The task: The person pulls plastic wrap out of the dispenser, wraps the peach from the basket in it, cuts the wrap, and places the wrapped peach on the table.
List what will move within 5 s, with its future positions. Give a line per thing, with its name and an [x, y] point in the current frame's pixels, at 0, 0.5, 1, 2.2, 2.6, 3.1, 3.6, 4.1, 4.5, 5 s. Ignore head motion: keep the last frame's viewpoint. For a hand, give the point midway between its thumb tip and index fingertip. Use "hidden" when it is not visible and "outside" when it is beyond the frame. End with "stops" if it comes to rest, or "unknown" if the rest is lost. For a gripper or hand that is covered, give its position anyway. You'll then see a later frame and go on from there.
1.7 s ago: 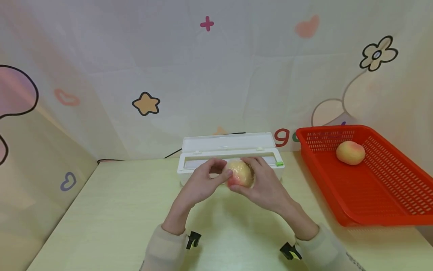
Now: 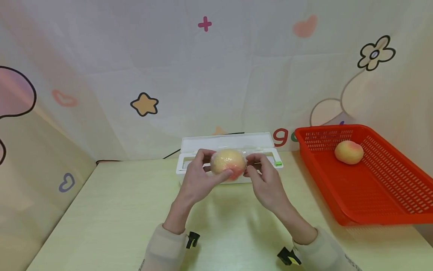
yellow-pink peach: [228, 164] [232, 166] [234, 168] [238, 172] [237, 173] [242, 177] [232, 162] [234, 163] [232, 166] [202, 168]
left hand: [225, 161] [230, 165] [232, 166] [234, 169] [234, 170] [238, 172] [227, 154] [223, 150] [236, 166] [207, 164]
right hand: [246, 160] [248, 159] [249, 159] [253, 155] [249, 155] [253, 158] [237, 162] [237, 162] [234, 165] [236, 167]

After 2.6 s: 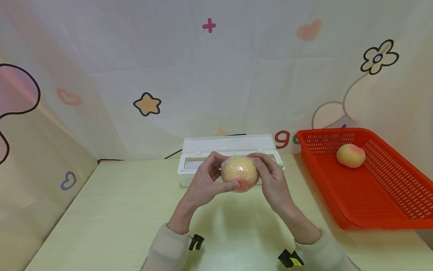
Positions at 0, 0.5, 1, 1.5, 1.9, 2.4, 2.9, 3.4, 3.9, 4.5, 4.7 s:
yellow-pink peach: [239, 174] [244, 179] [234, 163] [236, 164] [234, 167] [204, 169] [148, 175] [119, 186] [116, 188] [112, 192] [112, 192]
left hand: [236, 171] [240, 173] [229, 155] [225, 151] [238, 168] [208, 165] [156, 169] [128, 180] [123, 177] [182, 159] [200, 166]
right hand: [251, 156] [255, 159] [239, 164] [239, 163] [236, 166] [238, 168] [254, 166] [256, 170] stops

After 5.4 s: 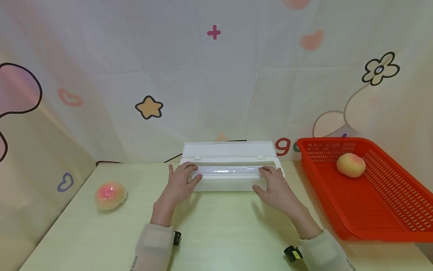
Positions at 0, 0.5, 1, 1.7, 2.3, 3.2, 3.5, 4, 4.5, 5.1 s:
clear plastic wrap sheet: hidden [229, 171] [228, 169] [228, 170] [230, 169] [230, 163] stops
left hand: [202, 170] [200, 168] [198, 166] [198, 167] [197, 164] [196, 156] [195, 154] [193, 152] [192, 148] [190, 147]
right hand: [255, 175] [260, 172] [261, 168] [261, 168] [262, 165] [264, 156] [266, 156] [269, 152] [271, 150] [275, 150]

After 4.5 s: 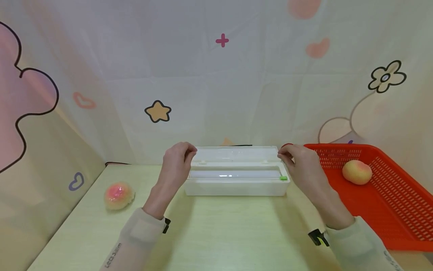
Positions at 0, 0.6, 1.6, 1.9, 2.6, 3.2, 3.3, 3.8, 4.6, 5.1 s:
clear plastic wrap sheet: [236, 163] [237, 164] [238, 166] [239, 170] [238, 186] [236, 200] [236, 205] [234, 214] [236, 219] [237, 220]
left hand: [198, 151] [196, 150] [193, 154] [190, 158] [187, 185] [187, 210] [188, 215] [188, 229] [197, 242] [199, 243]
right hand: [276, 154] [280, 154] [290, 160] [294, 165] [290, 195] [285, 222] [282, 226] [279, 245] [279, 248] [278, 250]

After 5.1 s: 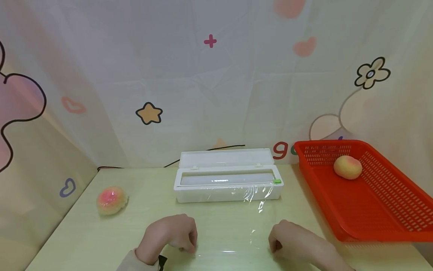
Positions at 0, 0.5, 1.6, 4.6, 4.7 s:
left hand: [193, 244] [194, 240] [193, 182] [195, 176] [194, 176]
right hand: [272, 247] [274, 247] [304, 188] unknown

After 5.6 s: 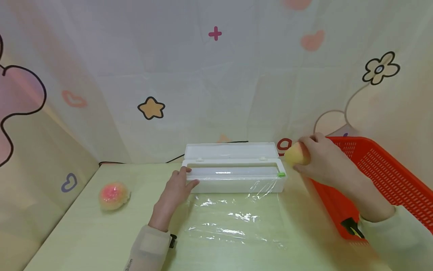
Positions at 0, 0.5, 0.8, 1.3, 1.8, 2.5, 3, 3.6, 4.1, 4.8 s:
yellow-pink peach: [298, 156] [262, 192] [246, 213] [237, 221] [236, 223] [238, 223] [236, 222] [238, 216] [239, 212] [237, 202]
clear plastic wrap sheet: [234, 213] [234, 213] [234, 213] [234, 213] [234, 213] [236, 211] [237, 209] [235, 204] [236, 202] [236, 193]
left hand: [197, 173] [197, 173] [197, 173] [197, 173] [213, 182] [237, 215] [236, 221] [242, 220] [239, 208] [238, 202]
right hand: [293, 155] [258, 186] [244, 207] [235, 216] [233, 218] [262, 235] [261, 229] [257, 217] [261, 214] [246, 215]

